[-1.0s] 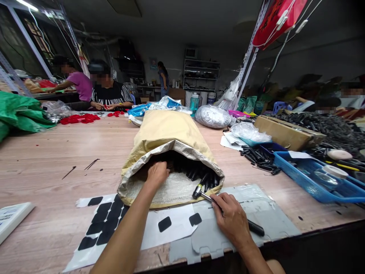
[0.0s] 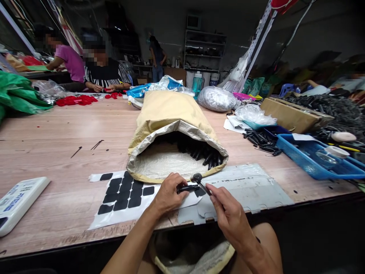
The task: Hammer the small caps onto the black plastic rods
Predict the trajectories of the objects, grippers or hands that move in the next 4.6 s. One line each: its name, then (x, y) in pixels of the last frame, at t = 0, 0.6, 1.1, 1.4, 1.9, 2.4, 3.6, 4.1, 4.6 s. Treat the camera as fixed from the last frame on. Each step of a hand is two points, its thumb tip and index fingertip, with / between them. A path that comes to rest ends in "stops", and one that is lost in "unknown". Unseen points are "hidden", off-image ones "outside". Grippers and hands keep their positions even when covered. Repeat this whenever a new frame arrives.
small hammer with black handle: (218, 200) (217, 206) (229, 193) (228, 189) (228, 188) (228, 189) (228, 188) (219, 202) (218, 205)
small bunch of black plastic rods: (187, 188) (185, 188) (188, 188) (187, 189) (212, 242) hidden hidden hidden hidden
left hand: (185, 192)/(188, 188) (186, 192)/(188, 189) (185, 192)/(187, 189) (184, 192)/(186, 188) (203, 243)/(208, 238) unknown
right hand: (216, 197)/(207, 184) (212, 204)/(202, 188) (224, 188)/(216, 178) (223, 184)/(217, 176) (223, 184)/(217, 177) (222, 184)/(218, 177) (221, 183)/(218, 176) (215, 195)/(206, 183) (211, 200)/(201, 187)

